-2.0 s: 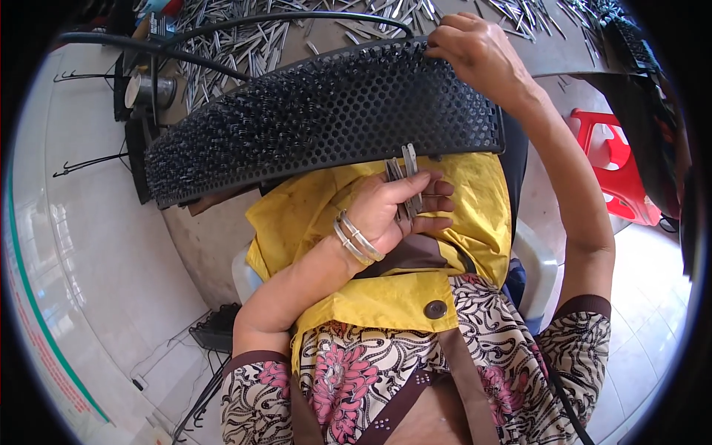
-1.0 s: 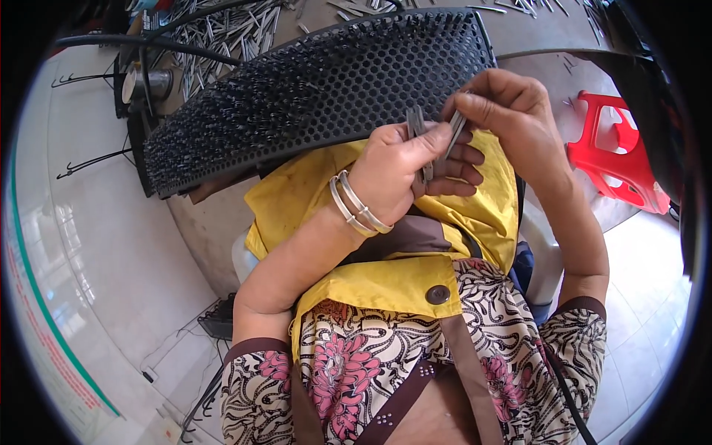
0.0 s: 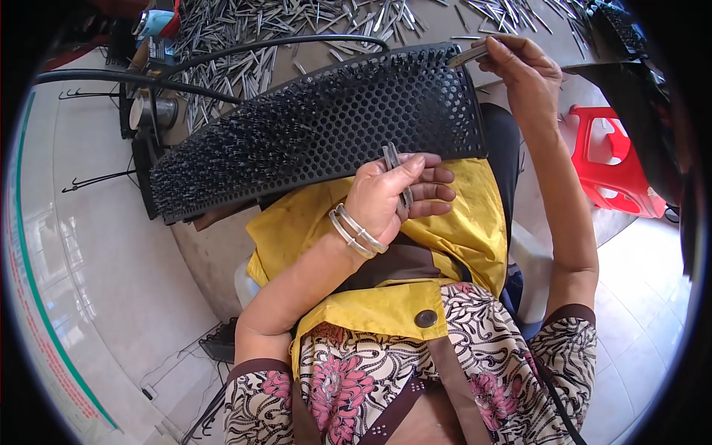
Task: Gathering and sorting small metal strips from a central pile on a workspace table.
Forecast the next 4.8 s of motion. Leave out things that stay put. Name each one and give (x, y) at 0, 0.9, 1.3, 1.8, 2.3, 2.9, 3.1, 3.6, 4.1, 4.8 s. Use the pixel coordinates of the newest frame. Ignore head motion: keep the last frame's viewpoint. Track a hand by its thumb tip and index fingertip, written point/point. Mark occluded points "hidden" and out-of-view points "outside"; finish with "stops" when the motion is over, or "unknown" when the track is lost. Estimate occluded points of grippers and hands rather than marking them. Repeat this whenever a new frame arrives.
small bundle of metal strips: (397, 175) (397, 174) (396, 174) (395, 173) (396, 173) (396, 173) (406, 171) (431, 177) (410, 166) (420, 175)
a few metal strips: (468, 55) (459, 50) (454, 50) (447, 53) hidden hidden hidden hidden hidden hidden
left hand: (416, 156)/(436, 161) (416, 155)/(435, 162) (417, 154)/(435, 163) (416, 154)/(435, 162) (418, 155)/(436, 164) (417, 157)/(439, 159) (425, 161)/(450, 156) (449, 174)/(481, 168) (415, 142)/(442, 150) (437, 162)/(452, 171)
right hand: (495, 44)/(488, 36) (481, 43)/(477, 34) (476, 44)/(470, 35) (470, 49)/(464, 39) (447, 50)/(441, 42) (453, 55)/(455, 46) (447, 63)/(452, 55) (436, 149)/(430, 141) (443, 195)/(450, 169) (475, 97)/(476, 82)

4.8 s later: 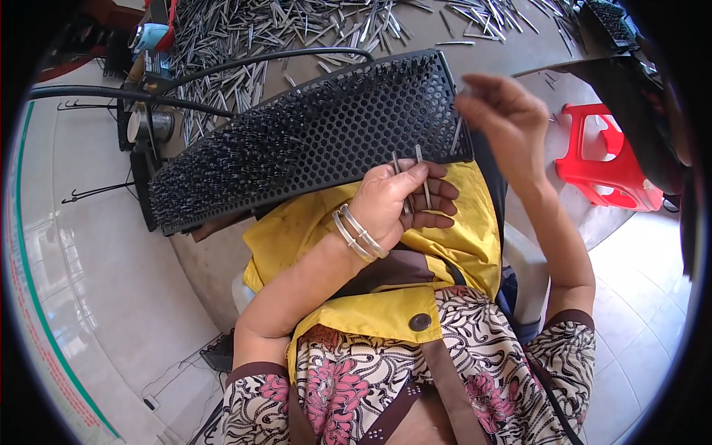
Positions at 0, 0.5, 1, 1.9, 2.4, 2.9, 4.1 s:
small bundle of metal strips: (409, 181) (402, 201) (414, 188) (400, 199) (398, 199) hidden hidden
left hand: (426, 168)/(442, 176) (415, 189)/(427, 192) (427, 176)/(443, 181) (411, 183)/(436, 184) (412, 186)/(435, 185) unknown
right hand: (461, 101)/(462, 86) (448, 53)/(447, 45) (433, 158)/(427, 149) (448, 66)/(440, 58) (394, 60)/(387, 52) (383, 68)/(378, 60) (430, 184)/(421, 166)

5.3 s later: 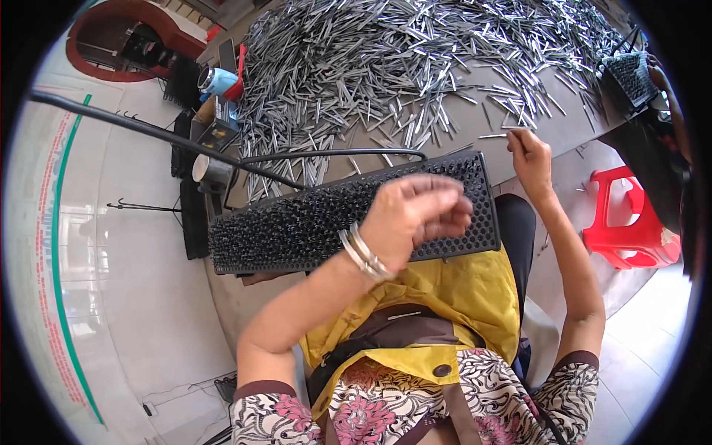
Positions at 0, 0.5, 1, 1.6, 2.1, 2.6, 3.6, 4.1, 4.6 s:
large bundle of metal strips: hidden hidden hidden hidden (413, 77) (423, 61) (383, 53) (393, 194) (357, 311)
left hand: (447, 192)/(460, 190) (438, 97)/(401, 68) (405, 71)/(395, 48) (397, 91)/(407, 74) (398, 89)/(407, 70) (421, 71)/(415, 49) (374, 27)/(377, 32) (403, 173)/(396, 163) (372, 305)/(354, 289)
right hand: (509, 135)/(509, 133) (507, 135)/(510, 135) (511, 139)/(513, 138) (511, 138)/(513, 137) (512, 139)/(514, 138) (511, 137)/(513, 136) (518, 132)/(519, 134) (414, 256)/(440, 209) (393, 328)/(382, 314)

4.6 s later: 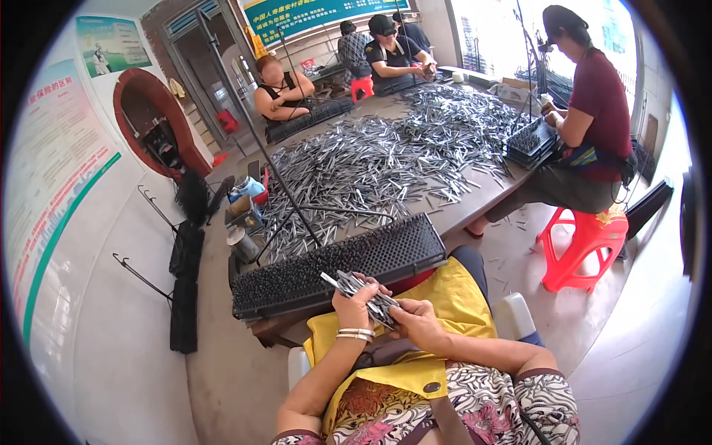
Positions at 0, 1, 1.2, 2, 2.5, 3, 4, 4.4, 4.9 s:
large bundle of metal strips: (365, 298) (386, 318) (390, 320) (374, 320) (367, 323) (373, 335) (372, 328) (381, 320) (376, 320)
left hand: (375, 286)/(362, 277) (400, 318)/(390, 303) (408, 323)/(398, 304) (388, 328)/(390, 310) (380, 326)/(380, 306) (384, 339)/(390, 320) (387, 336)/(389, 319) (393, 324)/(393, 297) (392, 323)/(396, 301)
right hand: (391, 308)/(382, 305) (387, 332)/(380, 320) (395, 327)/(383, 322) (388, 296)/(386, 291) (399, 247)/(400, 246) (384, 223)/(387, 219) (384, 311)/(381, 306) (395, 300)/(392, 300) (412, 269)/(408, 269)

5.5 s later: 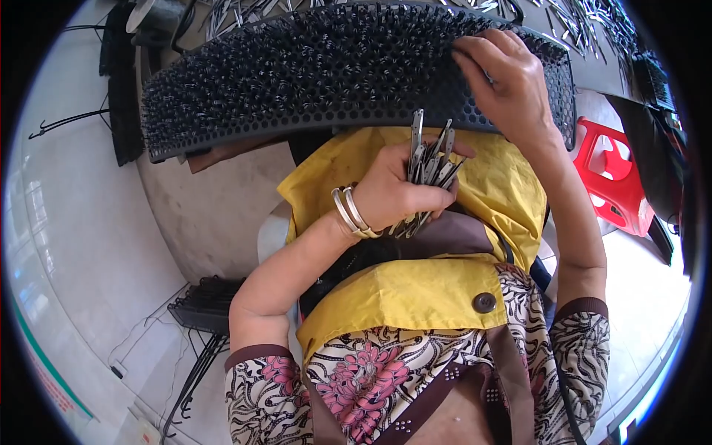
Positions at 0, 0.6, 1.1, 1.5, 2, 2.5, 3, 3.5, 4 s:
large bundle of metal strips: (426, 175) (433, 198) (430, 194) (430, 195) (429, 202) (426, 197) (422, 201) (415, 178) (411, 181)
thin metal strip: hidden (433, 155) (504, 53) hidden hidden hidden hidden hidden hidden
left hand: (452, 200)/(465, 156) (451, 227)/(477, 188) (449, 226)/(470, 184) (449, 229)/(469, 187) (446, 232)/(471, 192) (449, 223)/(465, 177) (446, 218)/(464, 174) (442, 199)/(448, 145) (441, 195)/(444, 152)
right hand: (463, 57)/(465, 43) (444, 144)/(436, 133) (537, 54)/(533, 44) (500, 47)/(500, 33) (458, 133)/(450, 117) (522, 52)/(524, 37) (490, 52)/(487, 35) (461, 147)/(457, 137) (492, 132)/(489, 136)

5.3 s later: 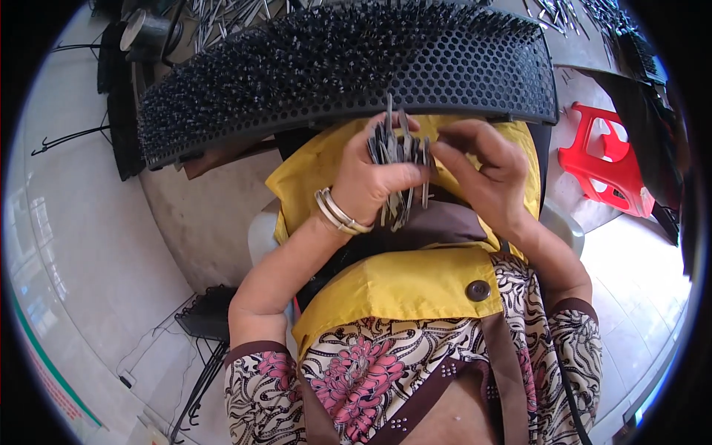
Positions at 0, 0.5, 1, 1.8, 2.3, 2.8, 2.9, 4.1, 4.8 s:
large bundle of metal strips: (396, 167) (408, 186) (413, 197) (412, 195) (405, 178) (409, 182) (409, 182) (414, 197) (411, 196)
left hand: (421, 171)/(412, 130) (433, 195)/(429, 160) (437, 206)/(437, 179) (437, 200)/(439, 172) (430, 187)/(419, 150) (436, 185)/(426, 148) (437, 185)/(427, 148) (442, 210)/(443, 172) (442, 208)/(443, 171)
right hand: (438, 156)/(445, 145) (439, 175)/(444, 169) (486, 101)/(492, 96) (458, 98)/(460, 85) (432, 171)/(436, 159) (450, 154)/(453, 151) (453, 153)/(455, 151) (445, 157)/(444, 144) (441, 47)/(439, 35)

